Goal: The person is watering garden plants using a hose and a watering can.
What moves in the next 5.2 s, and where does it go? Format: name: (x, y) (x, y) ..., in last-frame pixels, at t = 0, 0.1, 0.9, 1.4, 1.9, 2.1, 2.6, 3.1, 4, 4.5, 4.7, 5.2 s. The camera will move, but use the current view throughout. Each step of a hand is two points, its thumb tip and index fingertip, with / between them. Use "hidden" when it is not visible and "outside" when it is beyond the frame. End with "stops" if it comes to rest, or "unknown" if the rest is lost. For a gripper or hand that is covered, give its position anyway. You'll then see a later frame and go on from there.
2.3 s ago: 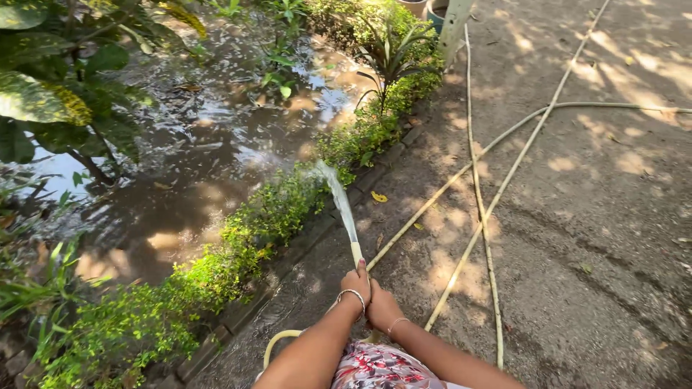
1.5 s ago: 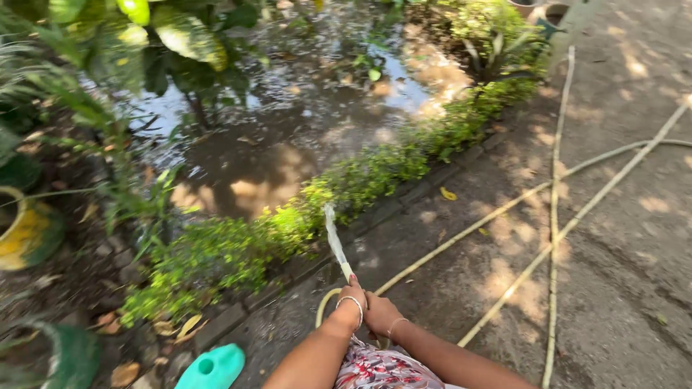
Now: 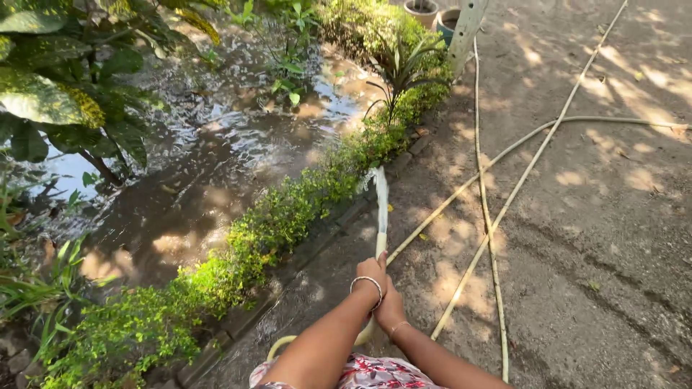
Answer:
pale yellow garden hose: (381, 243) (385, 240) (368, 233) (370, 210) (381, 190) (385, 182) (387, 176) (392, 172) (271, 261) (199, 333) (174, 358) outside
left hand: (383, 251)/(378, 272) (387, 248)/(382, 270) (370, 241)/(364, 257) (377, 216)/(367, 230) (387, 195)/(377, 210) (390, 187)/(381, 205) (389, 181)/(383, 199) (394, 179)/(386, 198) (282, 264)/(284, 282) (214, 331)/(228, 350) (188, 354)/(207, 371) (143, 384)/outside
right hand: (370, 290)/(376, 277) (372, 285)/(378, 272) (358, 276)/(358, 268) (361, 240)/(357, 244) (380, 217)/(377, 226) (383, 211)/(380, 216) (385, 203)/(381, 207) (388, 204)/(384, 201) (272, 312)/(274, 304) outside/(207, 377) outside outside

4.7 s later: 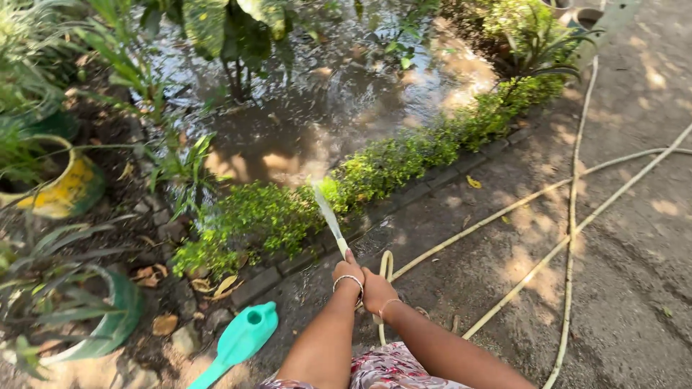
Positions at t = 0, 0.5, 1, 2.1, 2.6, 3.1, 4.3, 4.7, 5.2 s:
pale yellow garden hose: (343, 245) (312, 254) (342, 256) (358, 260) (350, 254) (323, 255) (319, 272) (342, 259) (319, 256)
left hand: (348, 247)/(353, 268) (320, 257)/(334, 273) (348, 257)/(356, 275) (362, 262)/(367, 281) (355, 257)/(362, 273) (329, 256)/(341, 272) (323, 273)/(335, 286) (347, 262)/(354, 279) (327, 257)/(336, 273)
right hand: (361, 289)/(359, 273) (347, 297)/(339, 280) (371, 298)/(366, 282) (377, 305)/(376, 290) (368, 299)/(367, 285) (364, 295)/(353, 275) (362, 308)/(350, 290) (363, 303)/(362, 285) (355, 297)/(348, 283)

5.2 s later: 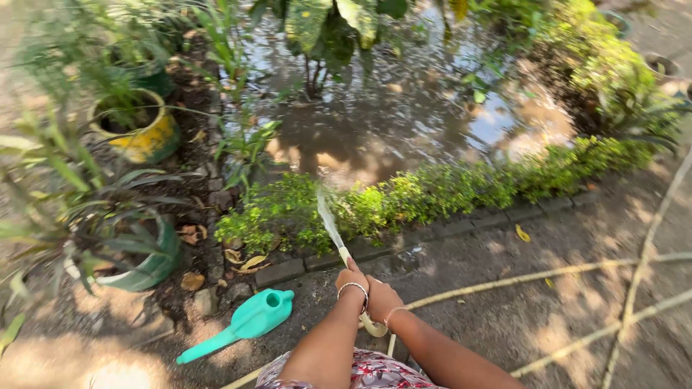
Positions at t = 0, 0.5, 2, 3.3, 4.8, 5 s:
pale yellow garden hose: (344, 254) (358, 262) (323, 268) (440, 263) (485, 275) (502, 273)
left hand: (351, 258)/(355, 276) (362, 265)/(366, 284) (328, 270)/(337, 287) (443, 264)/(441, 283) (483, 276)/(478, 295) (498, 277)/(491, 298)
right hand: (367, 301)/(364, 286) (377, 311)/(375, 292) (352, 321)/(347, 294) (459, 303)/(457, 293) (515, 311)/(509, 308) (531, 313)/(522, 306)

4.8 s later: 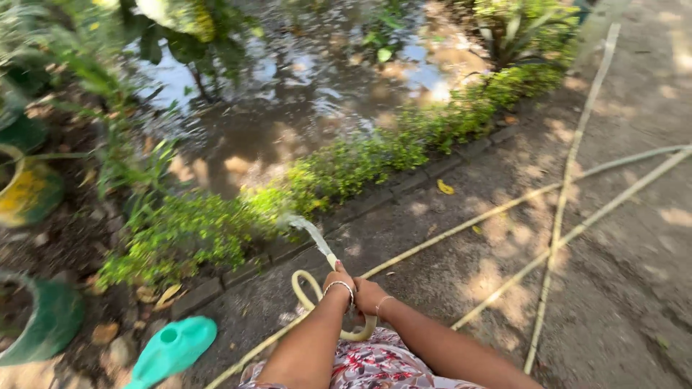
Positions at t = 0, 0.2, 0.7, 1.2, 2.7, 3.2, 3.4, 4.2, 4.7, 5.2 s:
pale yellow garden hose: (332, 259) (350, 254) (368, 240) (313, 242) (269, 259) (222, 263) (225, 259) (246, 254) (231, 265) (230, 264)
left hand: (337, 259)/(341, 278) (354, 257)/(356, 277) (373, 246)/(372, 267) (319, 245)/(325, 264) (278, 260)/(287, 279) (235, 262)/(248, 279) (235, 260)/(251, 279) (255, 254)/(268, 272) (241, 265)/(253, 281) (241, 264)/(253, 280)
right hand: (351, 294)/(349, 291) (365, 292)/(361, 286) (374, 289)/(374, 272) (335, 283)/(332, 270) (282, 300)/(283, 293) (234, 301)/(237, 297) (236, 294)/(243, 290) (252, 291)/(261, 289) (240, 302)/(248, 298) (237, 301)/(245, 302)

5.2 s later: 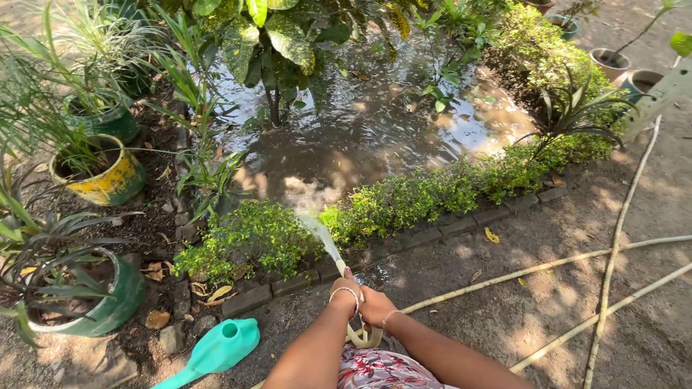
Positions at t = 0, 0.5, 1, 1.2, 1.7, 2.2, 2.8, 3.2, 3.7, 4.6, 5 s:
pale yellow garden hose: (341, 265) (355, 265) (370, 259) (378, 257) (417, 259) (458, 253) (464, 255) (427, 264) (353, 276) (342, 272) (349, 272)
left hand: (346, 267)/(349, 286) (360, 267)/(361, 285) (376, 262)/(378, 283) (383, 261)/(380, 281) (418, 264)/(412, 284) (459, 259)/(450, 281) (464, 262)/(453, 282) (427, 271)/(421, 292) (356, 283)/(352, 302) (347, 278)/(346, 300) (354, 278)/(351, 301)
right hand: (355, 299)/(358, 301) (362, 298)/(366, 300) (379, 296)/(378, 293) (384, 296)/(385, 295) (426, 301)/(424, 299) (467, 293)/(463, 290) (468, 294)/(466, 292) (429, 301)/(428, 297) (351, 317)/(352, 314) (344, 317)/(345, 308) (352, 315)/(351, 303)

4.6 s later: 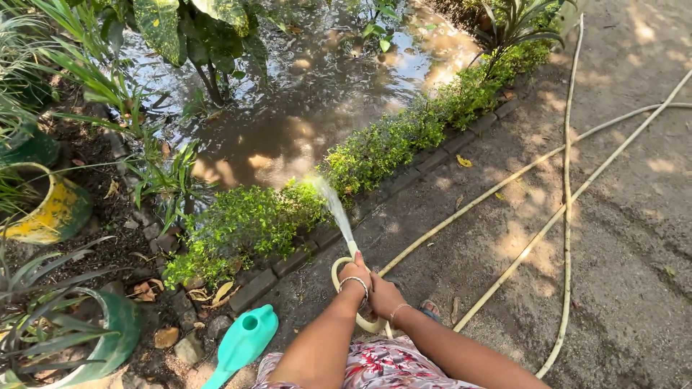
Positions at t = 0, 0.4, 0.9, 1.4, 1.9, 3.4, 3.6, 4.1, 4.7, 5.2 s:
pale yellow garden hose: (353, 247) (359, 245) (348, 246) (336, 249) (359, 237) (406, 209) (389, 217) (333, 252) (364, 225) (405, 183)
left hand: (358, 251)/(361, 272) (364, 250)/(366, 271) (353, 250)/(356, 269) (340, 252)/(344, 270) (364, 241)/(366, 261) (409, 212)/(405, 232) (391, 222)/(388, 241) (339, 254)/(344, 274) (370, 229)/(372, 249) (402, 194)/(416, 208)
right hand: (371, 289)/(367, 281) (378, 285)/(373, 274) (364, 286)/(364, 283) (351, 289)/(351, 283) (374, 277)/(373, 272) (420, 245)/(418, 243) (402, 254)/(400, 251) (348, 289)/(350, 284) (381, 260)/(383, 257) (418, 223)/(427, 212)

